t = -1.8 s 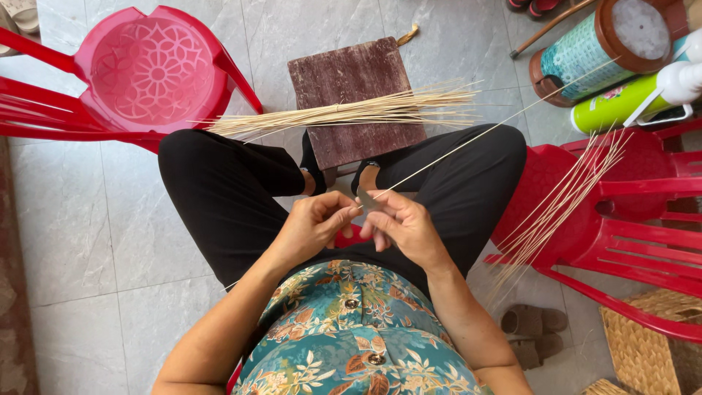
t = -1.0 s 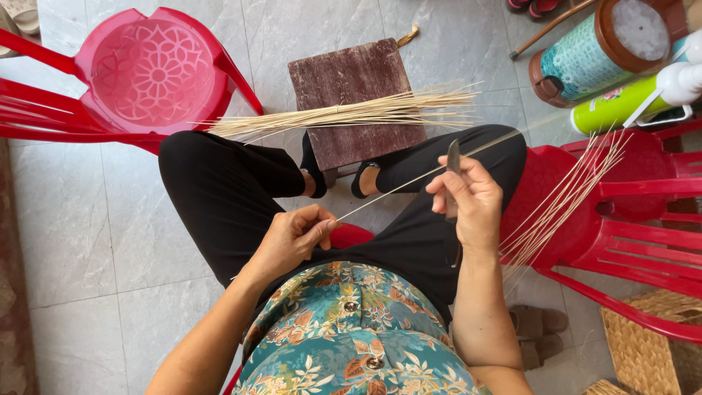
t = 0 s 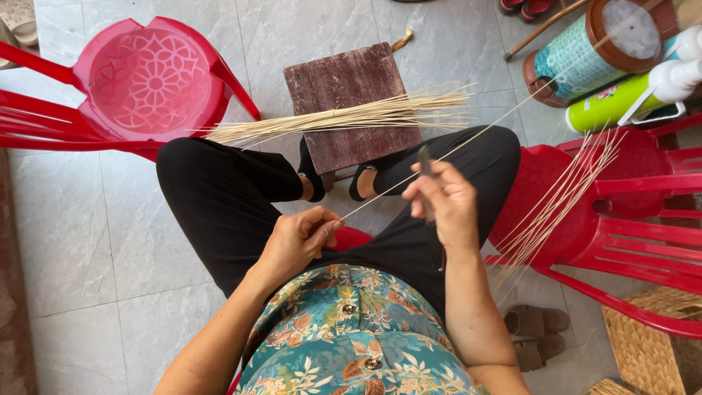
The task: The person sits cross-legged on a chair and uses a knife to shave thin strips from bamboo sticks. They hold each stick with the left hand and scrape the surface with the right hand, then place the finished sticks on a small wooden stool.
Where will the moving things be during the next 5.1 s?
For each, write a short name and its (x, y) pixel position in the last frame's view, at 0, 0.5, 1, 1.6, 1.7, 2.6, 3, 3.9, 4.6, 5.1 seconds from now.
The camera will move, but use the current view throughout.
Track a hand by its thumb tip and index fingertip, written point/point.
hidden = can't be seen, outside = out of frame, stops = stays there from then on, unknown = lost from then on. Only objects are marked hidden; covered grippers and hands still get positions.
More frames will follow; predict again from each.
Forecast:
knife with dark handle: (433, 204) (372, 216) (449, 203) (392, 204) (377, 210) (384, 206) (410, 199) (436, 205) (530, 313) (500, 211)
thin bamboo strip: (494, 124) (481, 127) (461, 155) (493, 152) (482, 153) (478, 140) (467, 134) (456, 163) (547, 220) hidden
left hand: (339, 226)/(340, 224) (343, 220)/(350, 226) (324, 227)/(332, 235) (339, 219)/(342, 219) (343, 217)/(346, 217) (342, 220)/(344, 217) (338, 224)/(341, 225) (359, 227)/(365, 227) (344, 203)/(346, 195) (327, 146)/(327, 139)
right hand: (421, 176)/(416, 166) (365, 218)/(357, 197) (441, 172)/(436, 156) (384, 203)/(379, 184) (368, 211)/(361, 190) (377, 207)/(372, 188) (399, 189)/(393, 176) (426, 198)/(421, 188) (517, 266)/(513, 267) (520, 172)/(510, 161)

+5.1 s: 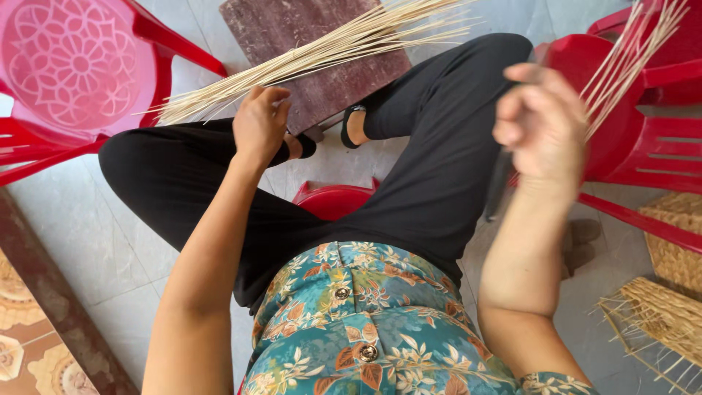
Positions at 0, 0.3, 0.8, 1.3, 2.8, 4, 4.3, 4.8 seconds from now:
knife with dark handle: (509, 148) (392, 157) (376, 161) (380, 163) (501, 144) (478, 153) (511, 158) (368, 186)
thin bamboo strip: hidden hidden hidden (311, 43) (302, 191) (294, 182) (212, 215) (336, 165)
left hand: (290, 101)/(288, 92) (303, 82)/(304, 75) (300, 69)/(295, 70) (296, 50)/(294, 45) (238, 227)/(242, 221) (240, 217)/(243, 213) (215, 210)/(222, 207) (284, 207)/(288, 203)
right hand: (534, 92)/(519, 77) (379, 113)/(367, 113) (357, 128)/(347, 133) (364, 129)/(353, 129) (518, 91)/(516, 66) (484, 103)/(481, 80) (524, 101)/(524, 72) (357, 171)/(345, 152)

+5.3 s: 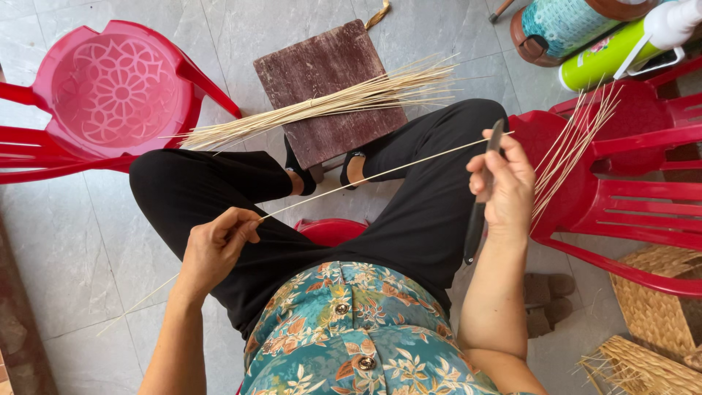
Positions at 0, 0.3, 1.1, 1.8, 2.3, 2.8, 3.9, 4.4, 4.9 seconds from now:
knife with dark handle: (484, 190) (472, 199) (465, 193) (367, 203) (445, 194) (480, 193) (471, 191) (367, 207) (433, 198)
thin bamboo strip: (302, 202) (281, 201) (315, 202) (347, 190) (316, 202) (288, 173) (300, 205) (330, 191) (324, 196)
left hand: (255, 222)/(258, 219) (262, 215)/(265, 213) (274, 221)/(277, 217) (306, 216)/(310, 214) (271, 226)/(276, 223) (242, 216)/(247, 214) (260, 225)/(263, 222) (298, 211)/(302, 208) (281, 219)/(284, 216)
right hand: (491, 151)/(488, 133) (471, 159)/(468, 136) (468, 155)/(465, 136) (363, 204)/(351, 180) (444, 156)/(438, 141) (484, 152)/(481, 131) (477, 150)/(476, 132) (357, 206)/(344, 181) (429, 164)/(423, 147)

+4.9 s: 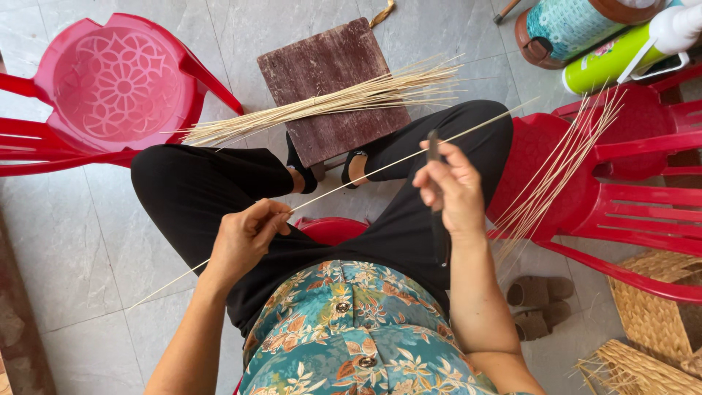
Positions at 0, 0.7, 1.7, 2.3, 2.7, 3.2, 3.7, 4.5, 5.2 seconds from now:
knife with dark handle: (437, 197) (369, 201) (385, 191) (396, 182) (410, 181) (366, 196) (425, 180) (390, 184) (402, 181)
thin bamboo strip: (327, 193) (377, 173) (365, 175) (456, 114) (444, 123) (441, 115) (454, 115) stops
left hand: (284, 216)/(287, 213) (327, 207)/(328, 201) (324, 202)/(326, 199) (326, 201)/(328, 198) (332, 197)/(334, 194) (333, 199)/(335, 197) (331, 199)/(333, 196) (326, 200)/(327, 197) (325, 203)/(327, 199)
right hand: (433, 163)/(427, 146) (363, 200)/(351, 178) (381, 187)/(374, 162) (388, 175)/(382, 157) (399, 172)/(394, 151) (363, 192)/(357, 174) (409, 162)/(406, 140) (379, 174)/(373, 159) (391, 168)/(386, 152)

